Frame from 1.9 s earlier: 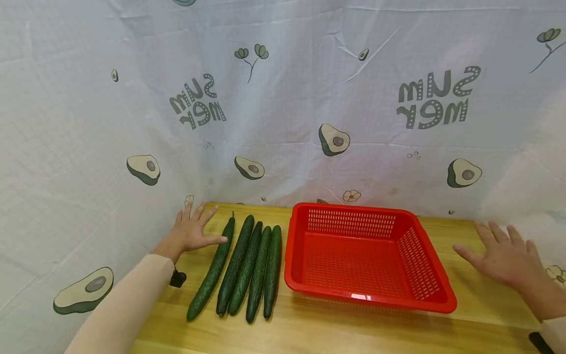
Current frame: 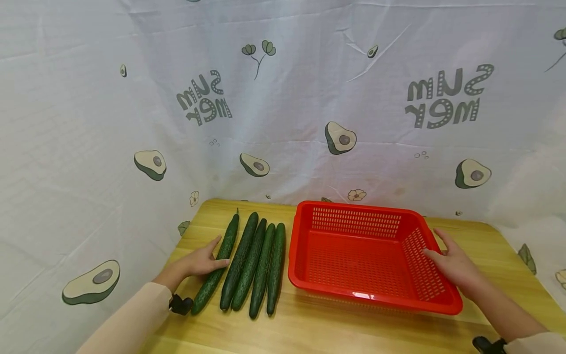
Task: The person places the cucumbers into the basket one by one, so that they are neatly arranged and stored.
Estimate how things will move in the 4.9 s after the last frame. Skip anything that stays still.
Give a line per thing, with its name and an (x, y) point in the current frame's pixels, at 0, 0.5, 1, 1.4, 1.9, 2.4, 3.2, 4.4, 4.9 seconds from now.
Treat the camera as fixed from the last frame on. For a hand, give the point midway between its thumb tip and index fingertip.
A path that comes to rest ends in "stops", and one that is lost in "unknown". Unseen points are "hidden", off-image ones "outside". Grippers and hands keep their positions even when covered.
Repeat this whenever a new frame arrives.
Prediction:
red plastic basket: (370, 259) (369, 258) (369, 259) (368, 261) (367, 265) (367, 270) stops
long curved cucumber with stem: (219, 264) (220, 263) (216, 258) (214, 255) (220, 242) (240, 233) (275, 226) (317, 224) (325, 228)
left hand: (234, 250) (234, 253) (229, 248) (230, 244) (234, 234) (255, 231) (285, 229) (327, 228) (336, 231)
right hand: (445, 239) (444, 241) (444, 242) (444, 244) (444, 248) (445, 252) stops

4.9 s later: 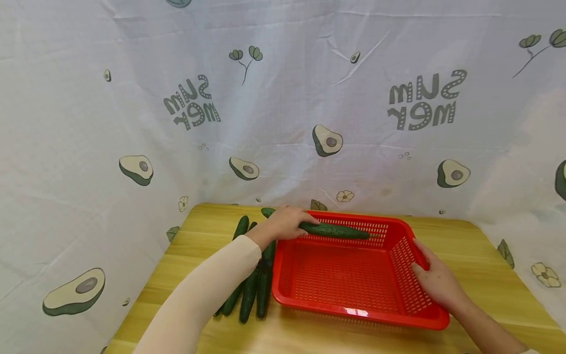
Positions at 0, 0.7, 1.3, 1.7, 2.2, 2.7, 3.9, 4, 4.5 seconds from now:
long curved cucumber with stem: (314, 228) (324, 228) (328, 234) stops
left hand: (325, 231) (336, 231) (339, 238) (331, 237) (329, 233) (330, 233) (308, 217) (298, 217) (256, 228)

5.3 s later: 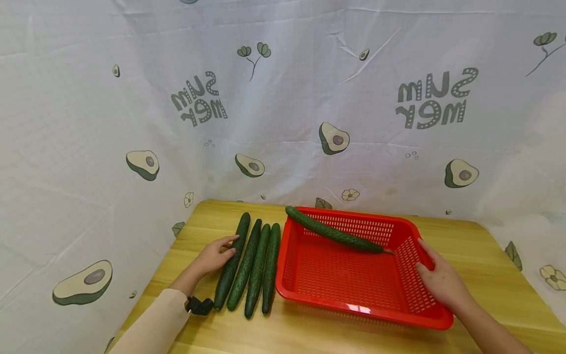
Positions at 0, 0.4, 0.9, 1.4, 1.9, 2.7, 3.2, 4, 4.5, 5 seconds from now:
thick dark green cucumber: (232, 261) (232, 259) (230, 260) (227, 256) (228, 247) (250, 235) (269, 230) (307, 230) (332, 232) (341, 238)
left hand: (246, 244) (250, 248) (248, 249) (244, 243) (245, 235) (270, 227) (290, 226) (322, 231) (343, 236) (355, 242)

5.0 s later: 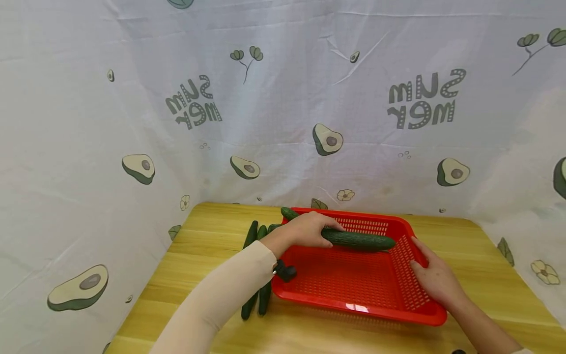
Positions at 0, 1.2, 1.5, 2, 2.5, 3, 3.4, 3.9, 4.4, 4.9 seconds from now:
thick dark green cucumber: (336, 237) (341, 243) (340, 246) stops
left hand: (349, 241) (357, 247) (358, 249) (358, 252) (360, 252) (362, 240) (357, 218) (316, 203) (266, 218) (257, 237)

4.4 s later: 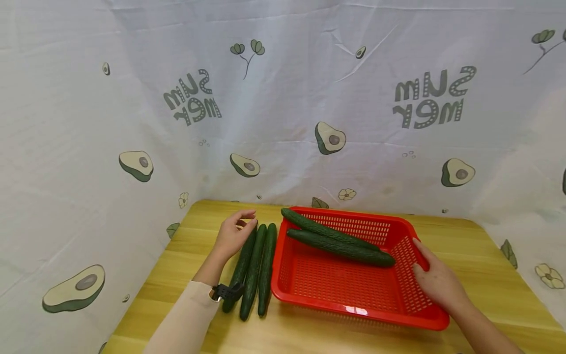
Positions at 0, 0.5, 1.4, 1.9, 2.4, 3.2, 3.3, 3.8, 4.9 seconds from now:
slender dark green cucumber: (241, 267) (241, 267) (237, 269) (235, 264) (233, 260) (236, 252) (239, 252) (246, 252) (300, 244)
left hand: (266, 218) (256, 237) (257, 249) (253, 246) (249, 239) (251, 229) (253, 228) (262, 226) (315, 226)

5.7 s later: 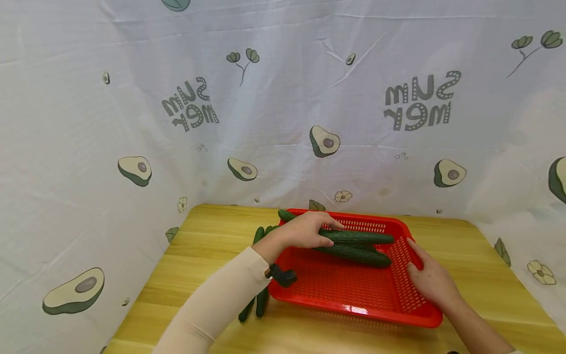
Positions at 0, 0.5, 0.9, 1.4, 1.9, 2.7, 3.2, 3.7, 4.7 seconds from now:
slender dark green cucumber: (336, 237) (340, 245) (340, 252) (340, 254) (339, 257) (341, 267) stops
left hand: (350, 238) (357, 248) (358, 257) (359, 259) (358, 263) (355, 269) (363, 269) (384, 279) (389, 262)

